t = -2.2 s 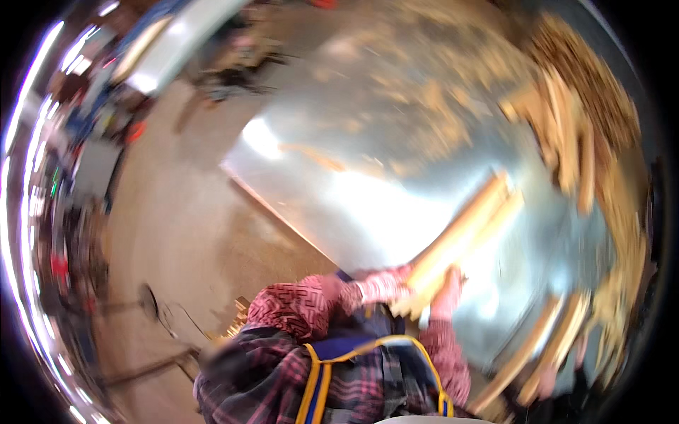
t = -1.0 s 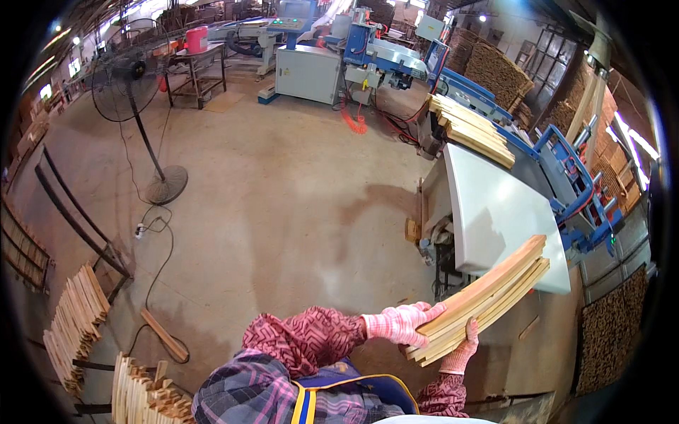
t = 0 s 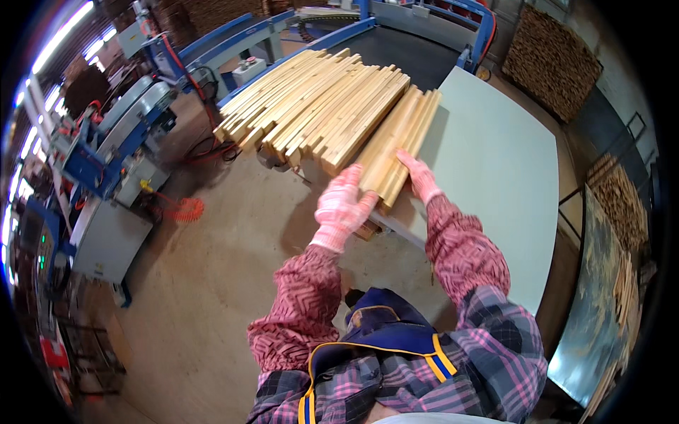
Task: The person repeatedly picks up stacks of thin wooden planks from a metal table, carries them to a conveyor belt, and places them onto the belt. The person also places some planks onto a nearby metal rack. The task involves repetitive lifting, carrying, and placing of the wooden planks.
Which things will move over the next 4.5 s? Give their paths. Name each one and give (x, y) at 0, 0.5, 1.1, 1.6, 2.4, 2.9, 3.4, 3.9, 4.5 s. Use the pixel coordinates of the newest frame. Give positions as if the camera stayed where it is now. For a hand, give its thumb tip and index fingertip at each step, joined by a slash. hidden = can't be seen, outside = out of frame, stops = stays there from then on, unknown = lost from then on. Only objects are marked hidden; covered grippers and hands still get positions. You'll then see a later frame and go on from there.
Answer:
bundle of thin wooden planks: (398, 146) (384, 148) (374, 142) (374, 142) hidden hidden hidden hidden hidden
single wooden plank: hidden (411, 165) (417, 162) (459, 197) hidden hidden hidden hidden hidden
left hand: (377, 200)/(360, 171) (238, 121)/(238, 108) (252, 80)/(251, 68) (248, 77)/(243, 67) (133, 323)/(131, 326) (138, 351)/(137, 353) (113, 362)/(117, 363) (80, 321)/(84, 323) (54, 275)/(56, 274)
right hand: (408, 162)/(402, 153) (392, 181)/(403, 184) (402, 175)/(411, 190) (439, 219)/(464, 228) (146, 261)/(151, 259) (91, 302)/(93, 300) (83, 317)/(86, 317) (74, 298)/(77, 297) (55, 271)/(57, 269)

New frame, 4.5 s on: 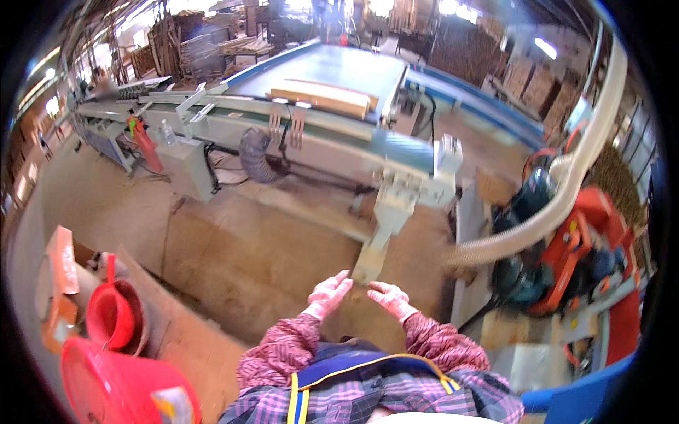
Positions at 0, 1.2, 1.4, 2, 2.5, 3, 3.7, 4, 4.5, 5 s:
left hand: (353, 285)/(348, 276) (330, 110)/(335, 96) (328, 116)/(337, 103) (327, 108)/(332, 97) (258, 136)/(249, 122) (281, 182)/(280, 178) (248, 120)/(269, 114) (228, 147)/(249, 135) (183, 183)/(184, 180) (153, 216)/(156, 217)
right hand: (374, 295)/(377, 287) (330, 94)/(337, 95) (330, 96)/(339, 98) (332, 96)/(334, 100) (352, 90)/(350, 90) (263, 165)/(260, 167) (327, 150)/(314, 157) (315, 157)/(299, 172) (227, 183)/(225, 186) (178, 211)/(180, 214)

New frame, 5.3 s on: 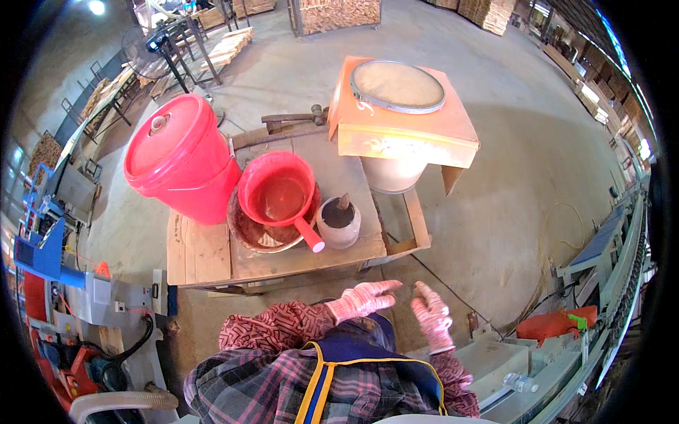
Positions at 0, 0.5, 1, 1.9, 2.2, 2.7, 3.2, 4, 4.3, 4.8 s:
left hand: (394, 303)/(401, 285) (360, 340)/(380, 333) (314, 346)/(333, 351) (241, 421)/outside (238, 420)/outside (250, 417)/(258, 423) (253, 415)/(261, 420) (248, 420)/outside outside (246, 406)/(243, 409)
right hand: (415, 304)/(423, 286) (374, 348)/(384, 341) (307, 368)/(323, 364) (238, 420)/(248, 418) (235, 417)/(245, 417) (248, 413)/(259, 413) (251, 412)/(260, 411) (245, 419)/(252, 417) (233, 423)/(236, 422) (243, 405)/(248, 404)

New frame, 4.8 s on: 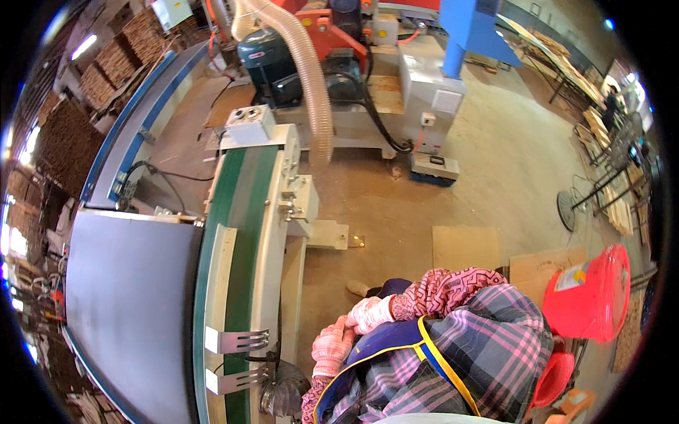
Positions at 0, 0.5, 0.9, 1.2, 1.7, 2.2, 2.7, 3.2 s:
left hand: (351, 331)/(340, 317) (367, 253)/(362, 248) (434, 167)/(439, 188) (481, 193)/(468, 195) (486, 275)/(478, 272) (440, 402)/(437, 390) outside outside
right hand: (354, 331)/(350, 328) (381, 248)/(375, 246) (445, 184)/(431, 184) (474, 194)/(467, 190) (485, 252)/(483, 254) (442, 396)/(452, 393) outside outside

